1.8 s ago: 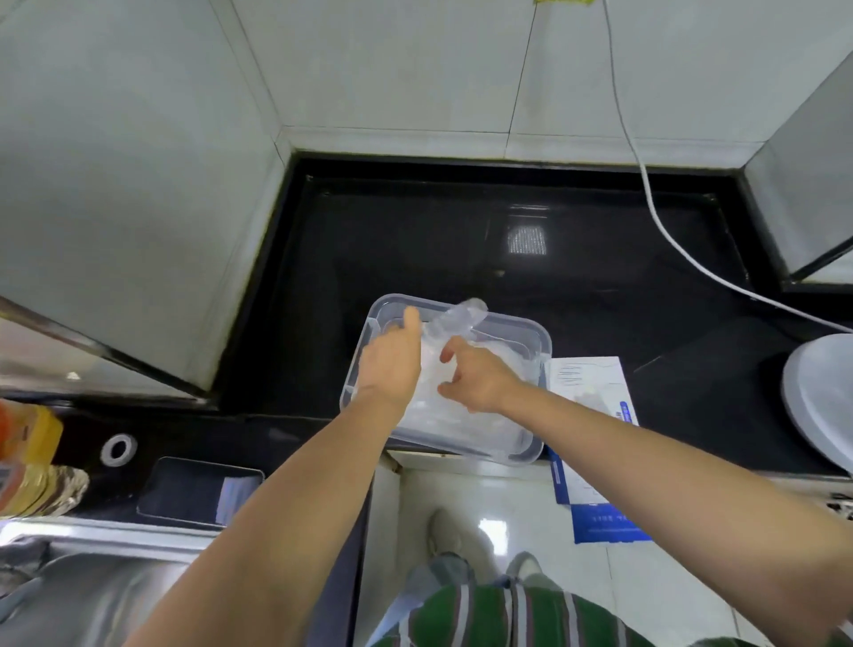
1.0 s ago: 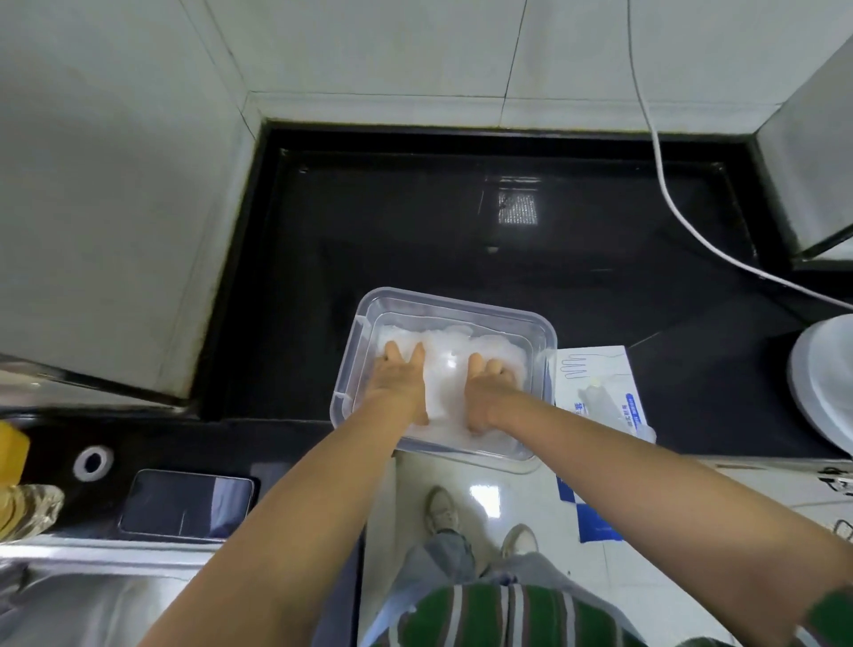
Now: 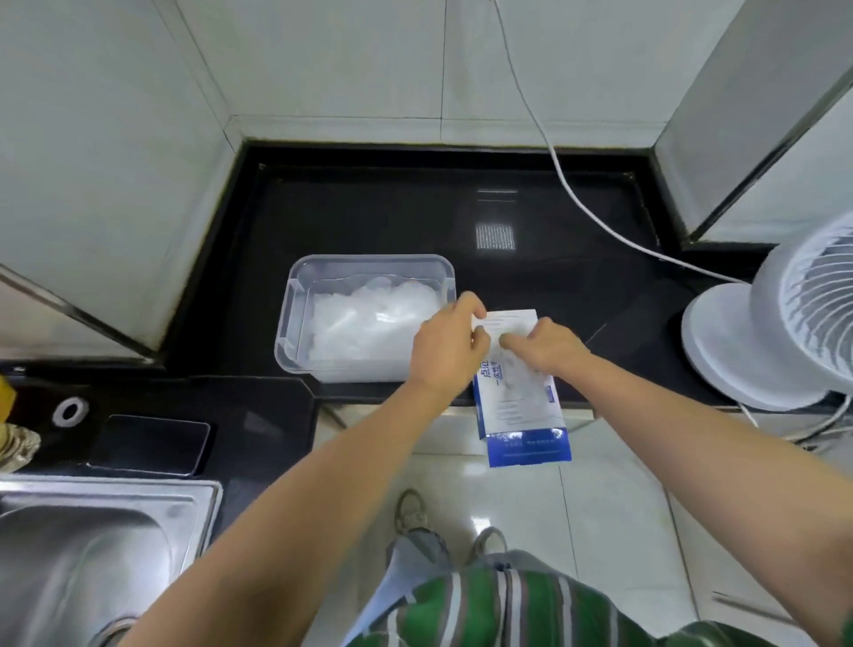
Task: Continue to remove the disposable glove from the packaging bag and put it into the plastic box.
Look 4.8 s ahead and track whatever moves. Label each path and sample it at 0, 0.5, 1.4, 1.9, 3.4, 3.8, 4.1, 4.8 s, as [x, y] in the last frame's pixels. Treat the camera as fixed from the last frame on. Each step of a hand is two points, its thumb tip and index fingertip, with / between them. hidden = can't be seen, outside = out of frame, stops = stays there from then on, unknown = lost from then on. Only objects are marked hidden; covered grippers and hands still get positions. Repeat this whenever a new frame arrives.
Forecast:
clear disposable glove: [498, 352] [515, 368] [530, 339] [475, 327] [373, 315] [377, 331] [379, 336] hidden
left hand: [478, 322]/[478, 312] [490, 406]/[493, 372] [489, 310]/[492, 306] [426, 280]/[426, 287] [339, 296]/[339, 270] [353, 355]/[347, 307] [351, 369]/[353, 312] [470, 312]/[468, 309]
right hand: [499, 336]/[524, 341] [506, 366]/[519, 370] [532, 307]/[516, 313] [465, 291]/[451, 315] [377, 332]/[369, 301] [390, 354]/[381, 305] [401, 363]/[387, 311] [494, 315]/[509, 324]

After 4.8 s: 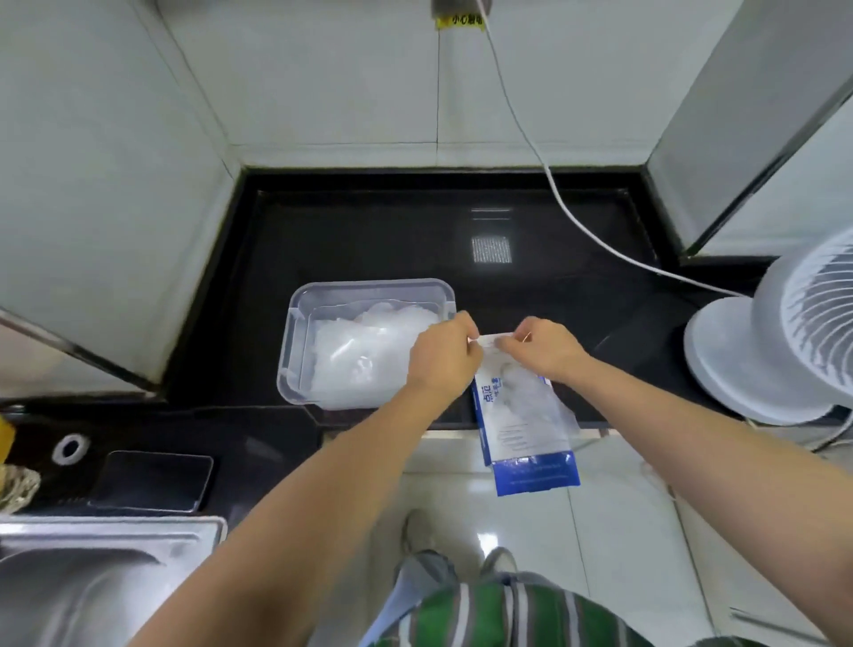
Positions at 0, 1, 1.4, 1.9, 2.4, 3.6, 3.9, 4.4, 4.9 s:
white and blue glove packaging bag: [522, 415] [511, 407] [512, 396] stops
clear disposable glove: [517, 382] [533, 400] [524, 385] [535, 338] [537, 331] [371, 339] [376, 333] [383, 331] [383, 353]
left hand: [473, 337]/[470, 333] [508, 425]/[496, 366] [506, 411]/[494, 358] [502, 414]/[491, 369] [493, 331]/[494, 317] [325, 295]/[336, 317] [310, 310]/[312, 320] [344, 328]/[336, 303] [369, 387]/[356, 332]
right hand: [496, 338]/[512, 347] [518, 367]/[523, 377] [527, 362]/[533, 370] [564, 309]/[559, 319] [565, 270]/[521, 294] [403, 324]/[413, 323] [426, 265]/[428, 247] [367, 365]/[362, 338] [397, 346]/[402, 325]

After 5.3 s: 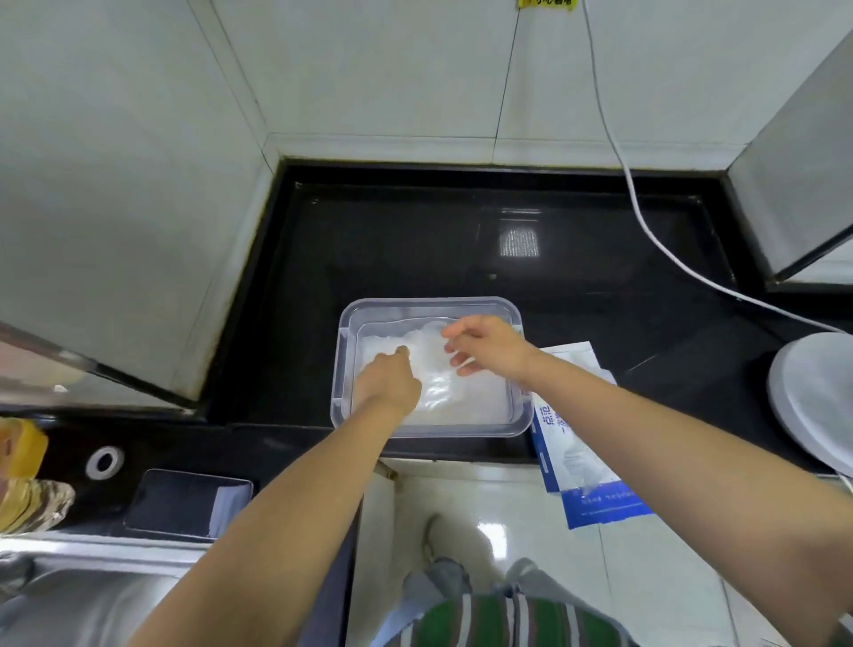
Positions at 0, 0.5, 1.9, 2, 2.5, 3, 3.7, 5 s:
clear disposable glove: [586, 434] [641, 456] [683, 427] [694, 475] [668, 471] [668, 456] [730, 437] [545, 442]
left hand: [412, 370]/[404, 344] [588, 391]/[584, 381] [616, 437]/[631, 380] [599, 436]/[610, 383] [594, 463]/[620, 406] [590, 472]/[593, 419] [629, 357]/[610, 357] [462, 347]/[464, 356]
right hand: [453, 340]/[444, 338] [588, 373]/[595, 384] [611, 404]/[624, 410] [608, 402]/[625, 412] [609, 425]/[602, 412] [627, 393]/[608, 396] [644, 340]/[621, 352] [511, 337]/[524, 377]

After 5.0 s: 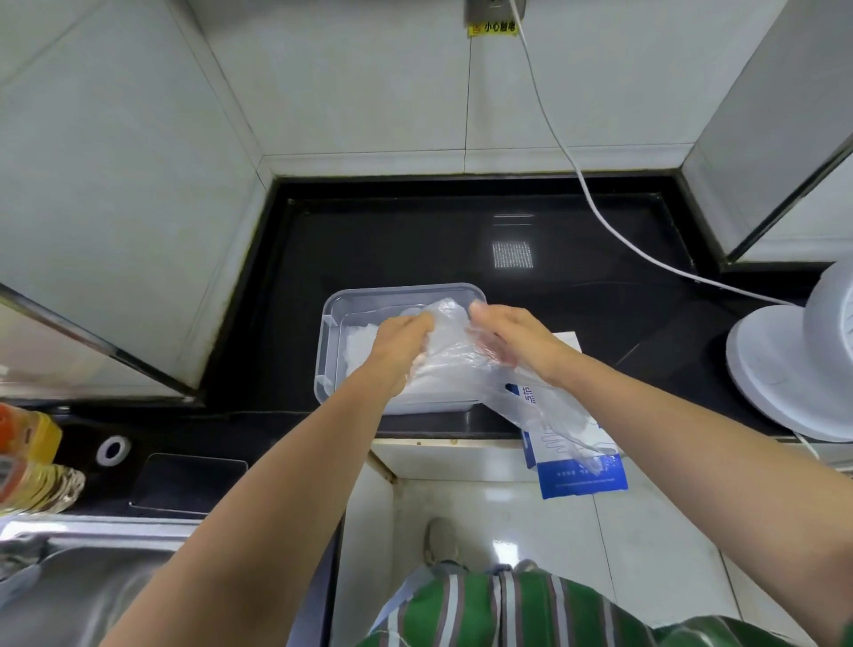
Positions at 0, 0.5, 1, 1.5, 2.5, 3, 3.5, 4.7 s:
clear disposable glove: [469, 364] [426, 348] [414, 346] [414, 363] hidden hidden hidden hidden
clear disposable glove: hidden [572, 393] [572, 393] [572, 393] [568, 416] [560, 406] [551, 390] [448, 358]
left hand: [429, 323]/[431, 331] [373, 309]/[371, 326] [378, 334]/[369, 313] [399, 392]/[393, 341] [546, 394]/[545, 378] [556, 430]/[522, 373] [532, 365]/[530, 372] [398, 292]/[384, 298]
right hand: [466, 307]/[481, 343] [496, 280]/[491, 278] [418, 385]/[407, 343] [431, 388]/[418, 345] [561, 390]/[567, 395] [577, 389]/[578, 403] [560, 405]/[558, 394] [460, 326]/[458, 328]

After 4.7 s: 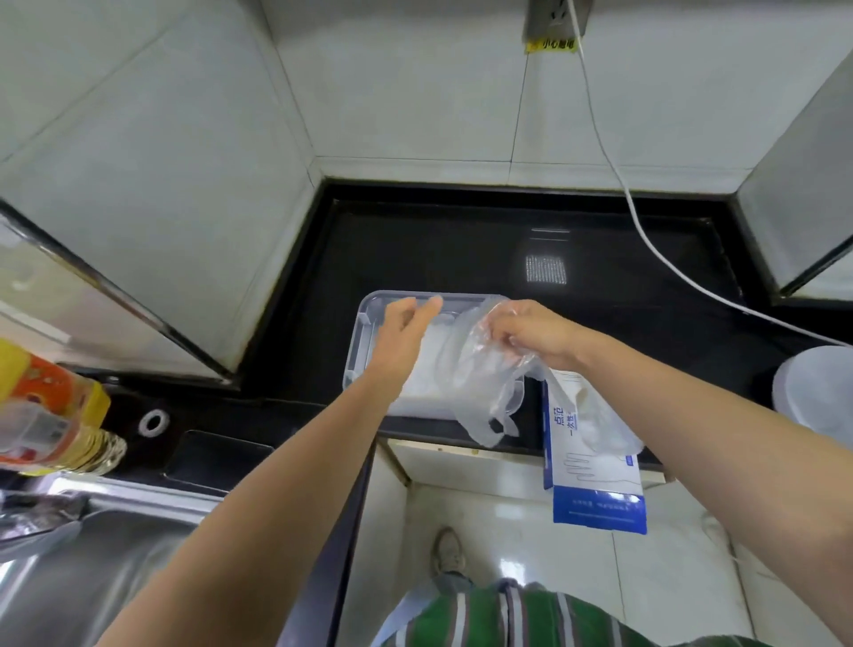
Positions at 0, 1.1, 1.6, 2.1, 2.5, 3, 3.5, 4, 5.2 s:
clear disposable glove: [480, 367] [447, 356] [441, 372] [458, 364] hidden hidden hidden hidden hidden
clear disposable glove: [602, 418] [602, 418] [602, 418] [602, 418] [634, 416] [650, 366] [619, 407] [511, 365] [435, 365]
left hand: [436, 297]/[420, 302] [416, 351]/[428, 326] [426, 401]/[418, 343] [452, 340]/[445, 320] [594, 427]/[595, 411] [582, 457]/[585, 434] [588, 358]/[582, 358] [483, 326]/[478, 339] [427, 377]/[426, 335]
right hand: [494, 336]/[493, 339] [449, 388]/[436, 337] [463, 393]/[453, 349] [483, 317]/[477, 314] [608, 390]/[627, 399] [671, 333]/[665, 355] [581, 352]/[568, 365] [525, 356]/[528, 359] [442, 388]/[437, 340]

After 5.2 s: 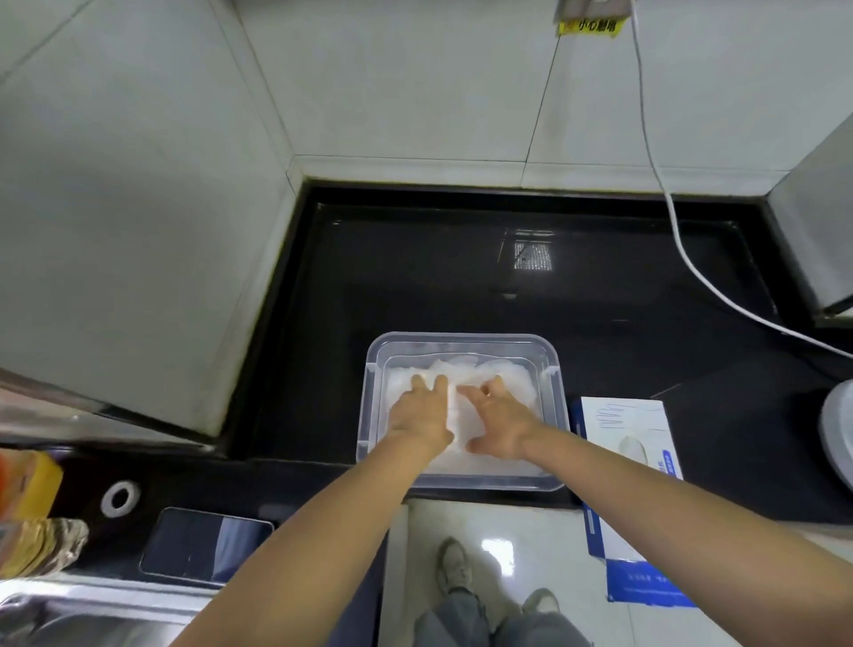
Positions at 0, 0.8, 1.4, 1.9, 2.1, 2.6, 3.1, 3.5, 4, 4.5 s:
clear disposable glove: [456, 412] [492, 424] hidden hidden hidden hidden hidden hidden hidden hidden
clear disposable glove: hidden hidden [637, 466] [649, 471] [660, 442] [638, 397] [545, 402] [510, 418] [486, 417] [479, 415]
left hand: [447, 426]/[442, 375] [473, 386]/[465, 383] [644, 476]/[633, 452] [621, 505]/[612, 448] [627, 504]/[615, 444] [635, 416]/[640, 413] [528, 378]/[519, 376] [481, 368]/[478, 378] [454, 368]/[452, 386] [427, 378]/[421, 354]
right hand: [466, 442]/[456, 381] [527, 375]/[512, 379] [629, 476]/[622, 457] [654, 439]/[646, 445] [681, 405]/[673, 412] [658, 391]/[646, 392] [573, 375]/[558, 397] [530, 387]/[523, 380] [507, 381]/[501, 372] [496, 347]/[482, 344]

